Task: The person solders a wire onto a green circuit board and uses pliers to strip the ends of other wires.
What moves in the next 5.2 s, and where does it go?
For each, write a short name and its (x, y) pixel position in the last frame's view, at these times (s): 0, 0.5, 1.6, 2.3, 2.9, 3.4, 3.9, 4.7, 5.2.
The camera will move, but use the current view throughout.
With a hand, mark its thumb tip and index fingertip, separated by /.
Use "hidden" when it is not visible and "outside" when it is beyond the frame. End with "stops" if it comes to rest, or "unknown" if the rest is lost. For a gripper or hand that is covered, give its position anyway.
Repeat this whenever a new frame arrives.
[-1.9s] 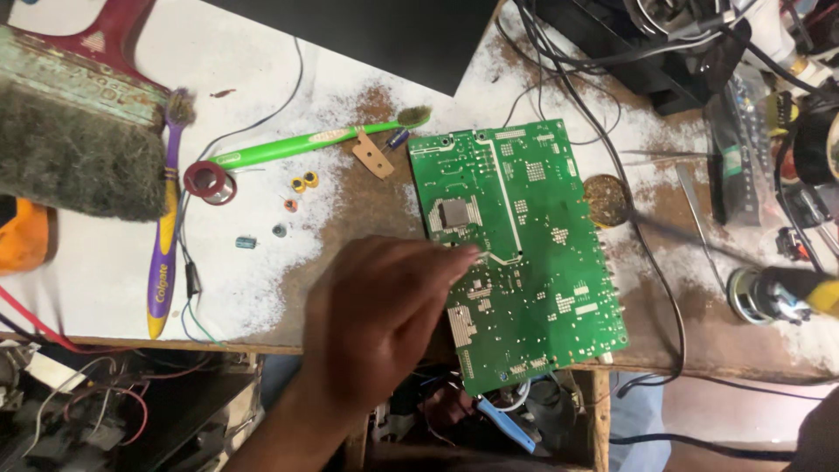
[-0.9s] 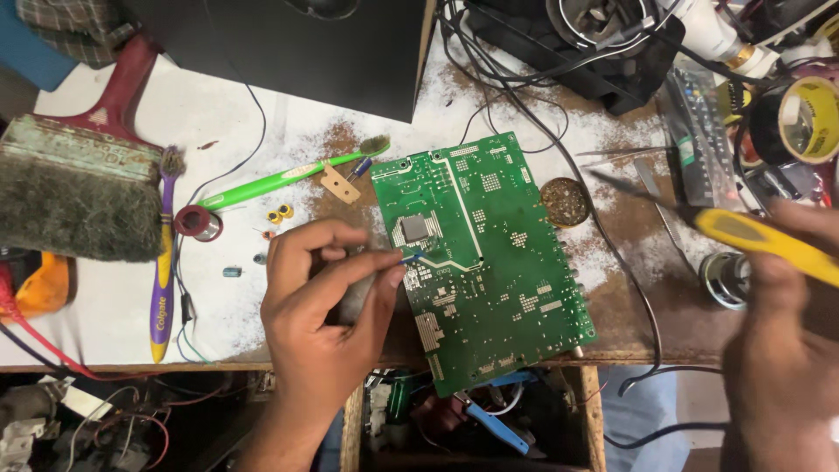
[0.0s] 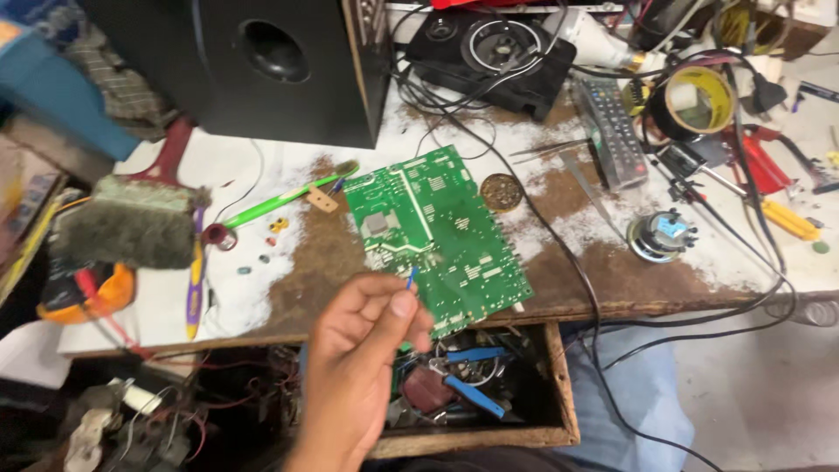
short blue wire: (412, 278) (403, 328) (410, 330) (538, 369) (529, 360) (520, 345) (518, 349) (502, 331) (492, 319)
yellow-handled soldering iron: (788, 294) outside hidden outside hidden hidden hidden hidden hidden
left hand: (405, 300)/(412, 291) (411, 345)/(421, 337) (416, 340)/(427, 339) (526, 367)/(497, 319) (505, 368)/(519, 344) (506, 354)/(505, 341) (511, 355)/(486, 349) (486, 347)/(476, 350) (485, 337)/(480, 320)
right hand: (826, 332)/(832, 324) outside (727, 351)/(750, 336) (564, 409)/(579, 396) (551, 380)/(545, 370) (538, 360)/(546, 342) (543, 363)/(550, 343) (582, 319)/(586, 312) (581, 285)/(587, 265)

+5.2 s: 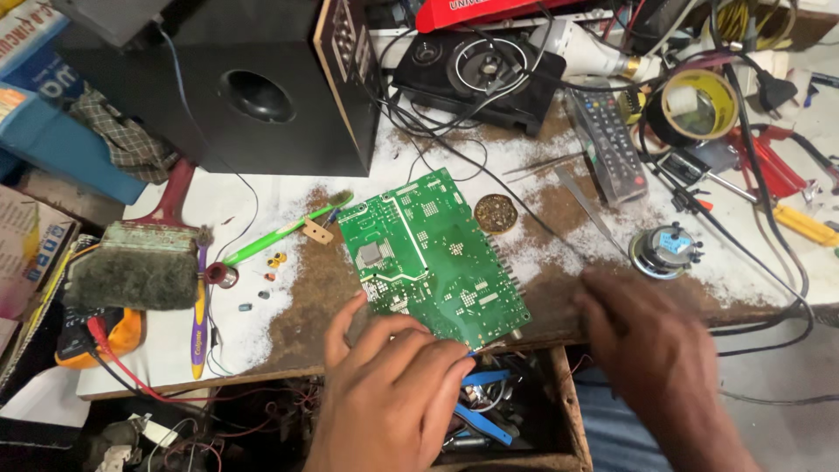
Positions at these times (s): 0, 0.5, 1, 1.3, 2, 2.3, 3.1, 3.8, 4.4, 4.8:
short blue wire: (472, 353) (466, 346) (474, 381) (405, 358) (452, 374) (467, 380) (483, 391) (493, 404) (522, 401) (533, 398)
blue-handled wire-stripping pliers: (477, 403) (477, 403) (477, 403) (474, 398) (502, 413) (522, 411) (522, 420) (524, 425) (540, 431) (548, 431)
left hand: (466, 372)/(459, 354) (453, 340)/(456, 331) (462, 398)/(465, 373) (402, 376)/(410, 363) (435, 393)/(443, 374) (453, 403)/(459, 370) (471, 408)/(465, 390) (484, 422)/(480, 397) (510, 412)/(500, 394) (517, 404)/(506, 402)
right hand: (578, 303)/(585, 280) (559, 363)/(547, 325) (512, 390)/(514, 361) (470, 448)/(468, 383) (512, 459)/(488, 375) (520, 453)/(503, 370) (526, 442)/(511, 367) (512, 450)/(497, 386) (525, 445)/(522, 424) (524, 460)/(527, 376)

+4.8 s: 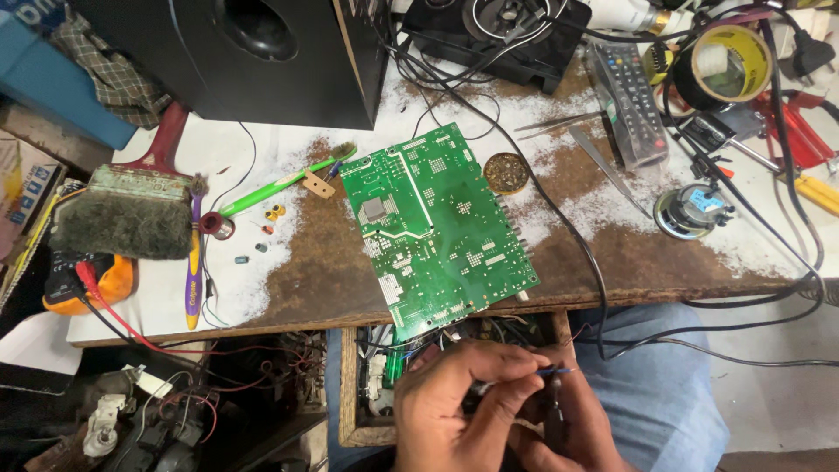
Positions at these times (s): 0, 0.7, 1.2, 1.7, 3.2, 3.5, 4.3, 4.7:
short blue wire: (547, 371) (517, 357) (508, 351) (485, 379) (508, 382) (510, 384) (516, 385) (520, 387)
blue-handled wire-stripping pliers: (554, 406) (539, 393) (531, 381) (522, 405) (530, 415) (533, 419) (541, 414) (545, 424)
left hand: (529, 377)/(518, 375) (500, 371)/(498, 353) (498, 360)/(497, 341) (477, 405)/(468, 394) (489, 398)/(490, 377) (491, 396)/(488, 378) (506, 400)/(495, 382) (504, 395)/(498, 382)
right hand: (528, 434)/(534, 352) (523, 405)/(506, 338) (513, 393)/(511, 335) (528, 423)/(500, 373) (512, 413)/(537, 369) (518, 430)/(507, 394) (513, 419)/(513, 385) (503, 451)/(493, 408)

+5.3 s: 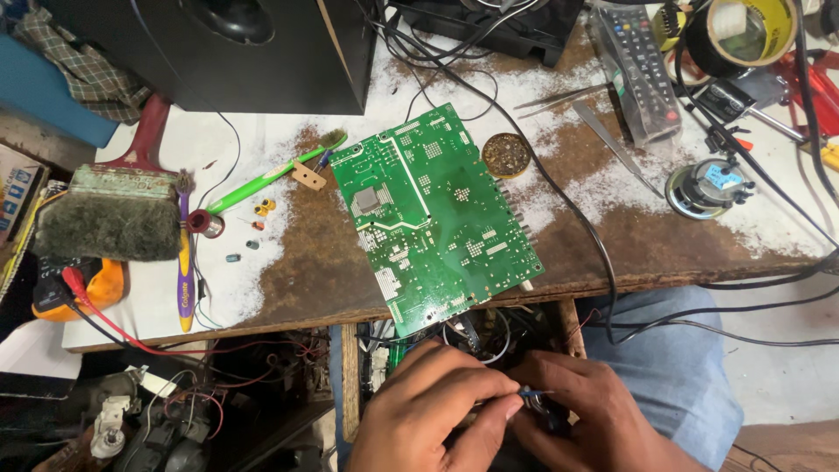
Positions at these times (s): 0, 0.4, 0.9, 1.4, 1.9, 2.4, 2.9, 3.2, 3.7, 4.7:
short blue wire: (526, 392) (516, 381) (500, 411) (482, 390) (465, 371) hidden hidden hidden hidden hidden
blue-handled wire-stripping pliers: (549, 414) (542, 410) (535, 428) (674, 388) (580, 364) (501, 343) stops
left hand: (510, 405)/(503, 391) (488, 403)/(497, 380) (479, 421)/(484, 421) (440, 460)/(444, 468) (439, 402)/(456, 408) (502, 455)/(495, 458) (500, 454)/(499, 443) (487, 461)/(485, 456) (465, 432)/(471, 450) (504, 456)/(504, 463)
right hand: (513, 418)/(514, 389) (521, 435)/(512, 400) (510, 468)/(509, 431) (643, 366)/(651, 365) (481, 392)/(468, 369) outside/(527, 443) (550, 455)/(520, 430) (535, 445)/(534, 442) (523, 435)/(515, 395) (542, 421)/(544, 418)

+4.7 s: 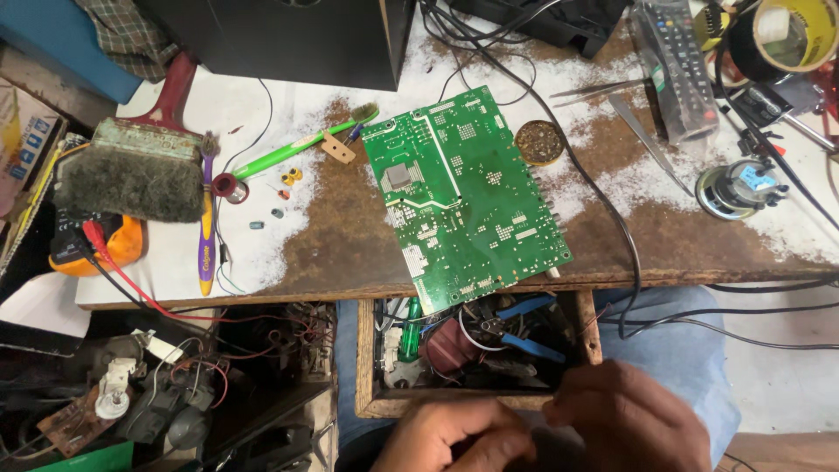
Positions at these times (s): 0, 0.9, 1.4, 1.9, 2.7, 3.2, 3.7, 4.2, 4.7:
short blue wire: hidden (516, 361) (493, 369) (496, 350) (519, 358) (518, 357) (536, 375) (528, 366) (519, 369)
blue-handled wire-stripping pliers: (516, 328) (516, 328) (514, 323) (533, 331) (580, 350) (578, 354) (588, 367) (592, 359) (586, 367)
left hand: (522, 440)/(519, 449) (505, 378)/(502, 360) (472, 377)/(473, 368) (495, 370)/(500, 366) (510, 380)/(511, 359) (508, 379)/(510, 358) (522, 392)/(524, 369) (509, 381)/(514, 357) (491, 385)/(508, 364)
right hand: (559, 408)/(563, 404) (581, 373)/(583, 337) (521, 363)/(500, 316) (567, 400)/(552, 326) (549, 389)/(553, 355) (549, 391)/(547, 348) (566, 389)/(572, 335) (561, 399)/(567, 369) (569, 399)/(555, 375)

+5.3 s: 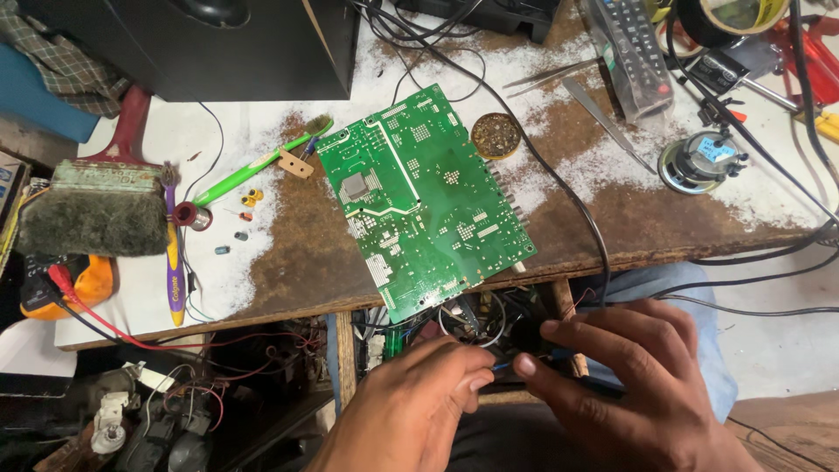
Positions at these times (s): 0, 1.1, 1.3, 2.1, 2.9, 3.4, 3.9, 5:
blue-handled wire-stripping pliers: (558, 363) (560, 357) (561, 356) (542, 372) (546, 357) (549, 355) (547, 357) (556, 363)
left hand: (460, 393)/(482, 366) (479, 375)/(488, 363) (478, 371)/(487, 359) (495, 371)/(492, 361) (489, 371)/(488, 351) (486, 377)/(491, 357) (487, 370)/(489, 361) (497, 386)/(496, 372)
right hand: (546, 386)/(527, 364) (544, 379)/(524, 360) (545, 378)/(523, 356) (528, 394)/(520, 325) (535, 379)/(529, 320) (528, 383)/(520, 328) (529, 384)/(516, 326) (530, 400)/(524, 335)

